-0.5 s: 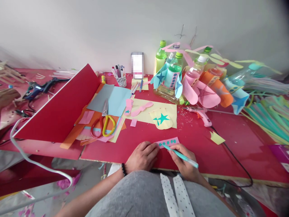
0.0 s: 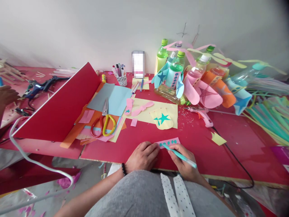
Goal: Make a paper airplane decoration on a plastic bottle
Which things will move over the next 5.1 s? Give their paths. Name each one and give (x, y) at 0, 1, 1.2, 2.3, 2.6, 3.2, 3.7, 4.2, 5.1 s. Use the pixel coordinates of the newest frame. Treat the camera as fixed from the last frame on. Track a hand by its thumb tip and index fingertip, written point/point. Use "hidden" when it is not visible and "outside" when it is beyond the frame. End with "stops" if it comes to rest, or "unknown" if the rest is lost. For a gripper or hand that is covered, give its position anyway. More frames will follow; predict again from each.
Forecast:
teal marker pen: (180, 156) (181, 157) (180, 156) (187, 164) (189, 160) (185, 158) (184, 156) (184, 159) (187, 158)
right hand: (171, 151)/(170, 151) (171, 152)/(170, 151) (171, 152)/(170, 150) (177, 157)/(177, 157) (178, 153)/(178, 153) (175, 152)/(175, 151) (175, 150)/(174, 149) (173, 152)/(173, 153) (177, 151)/(176, 151)

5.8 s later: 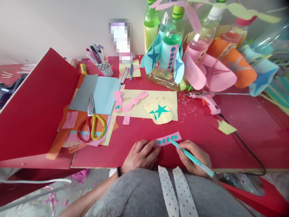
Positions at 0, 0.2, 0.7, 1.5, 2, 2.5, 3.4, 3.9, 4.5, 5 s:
teal marker pen: (191, 157) (194, 158) (203, 164) (205, 159) (202, 157) (203, 157) (213, 160) (217, 167) (210, 163) (199, 150)
left hand: (154, 156)/(160, 147) (154, 155)/(160, 147) (154, 155)/(160, 147) (167, 155)/(173, 142) (167, 155)/(172, 142) (167, 155)/(172, 142) (166, 155)/(172, 142) (161, 145)/(161, 135) (159, 147)/(160, 143) (159, 146)/(163, 138)
right hand: (180, 150)/(179, 148) (181, 150)/(180, 150) (185, 151)/(186, 150) (185, 148)/(185, 146) (184, 148)/(183, 146) (184, 149)/(183, 147) (189, 149)/(189, 148) (189, 147)/(188, 141) (201, 145)/(191, 135) (205, 139)/(195, 126)

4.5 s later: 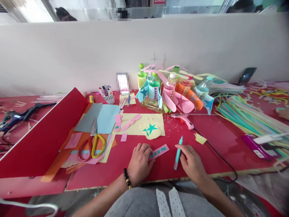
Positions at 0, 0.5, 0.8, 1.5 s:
teal marker pen: (178, 153) (172, 146) stops
right hand: (184, 153)/(175, 146) (186, 149)/(178, 139) (189, 149)/(184, 142) (167, 151)/(161, 146)

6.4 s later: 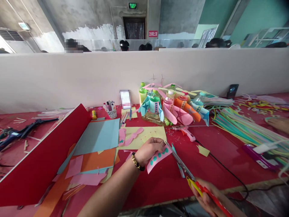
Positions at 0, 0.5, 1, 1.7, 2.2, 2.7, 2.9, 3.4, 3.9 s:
pink paper strip with teal dots: (159, 157) (164, 151) (158, 155) (157, 158) (157, 158) (165, 152) (167, 142) (160, 132) (160, 133)
scissors with red and yellow handles: (191, 176) (197, 172) (193, 174) (193, 174) (193, 172) (194, 169) (197, 169) (194, 164) (183, 164)
left hand: (163, 152)/(160, 152) (166, 143)/(162, 145) (162, 146)/(160, 147) (163, 151)/(158, 151) (162, 152)/(158, 151) (165, 143)/(162, 145) (164, 138)/(161, 139) (157, 132)/(157, 134) (158, 134)/(156, 135)
right hand: (202, 193)/(197, 197) (205, 185)/(195, 189) (204, 189)/(196, 193) (202, 187)/(197, 194) unknown

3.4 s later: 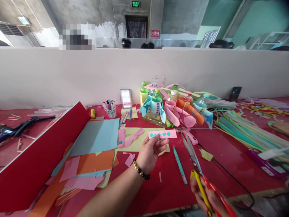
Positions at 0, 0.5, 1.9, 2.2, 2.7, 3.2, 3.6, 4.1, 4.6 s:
pink paper strip with teal dots: (162, 134) (162, 135) (163, 138) (163, 138) (169, 144) (171, 153) (171, 169) stops
scissors with red and yellow handles: (199, 171) (187, 170) (188, 170) (191, 169) (203, 169) (203, 168) (202, 167) (204, 170) (204, 170)
left hand: (160, 135)/(159, 137) (161, 137)/(158, 138) (162, 139)/(161, 139) (162, 138)/(161, 139) (169, 142)/(165, 143) (173, 153)/(167, 148) (167, 153)/(165, 147) (170, 154)/(166, 157) (149, 136)/(152, 136)
right hand: (206, 187)/(196, 189) (194, 185)/(184, 187) (191, 179)/(186, 191) (195, 177)/(187, 187) (200, 176)/(202, 180) (208, 179)/(210, 171) (210, 181)/(207, 169) unknown

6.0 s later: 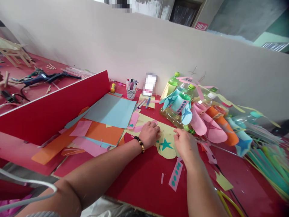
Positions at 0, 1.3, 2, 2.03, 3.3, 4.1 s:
yellow paper wing with teal star: (166, 145) (165, 144) (177, 136) (177, 136) (168, 146) (168, 143)
left hand: (159, 136)/(159, 133) (164, 132)/(163, 134) (156, 133)/(156, 131) (155, 134)/(155, 132) (164, 128)/(163, 129) (164, 130)/(162, 127)
right hand: (177, 134)/(173, 131) (171, 132)/(170, 135) (192, 126)/(189, 129) (192, 126)/(189, 128) (171, 131)/(172, 128) (175, 130)/(176, 127)

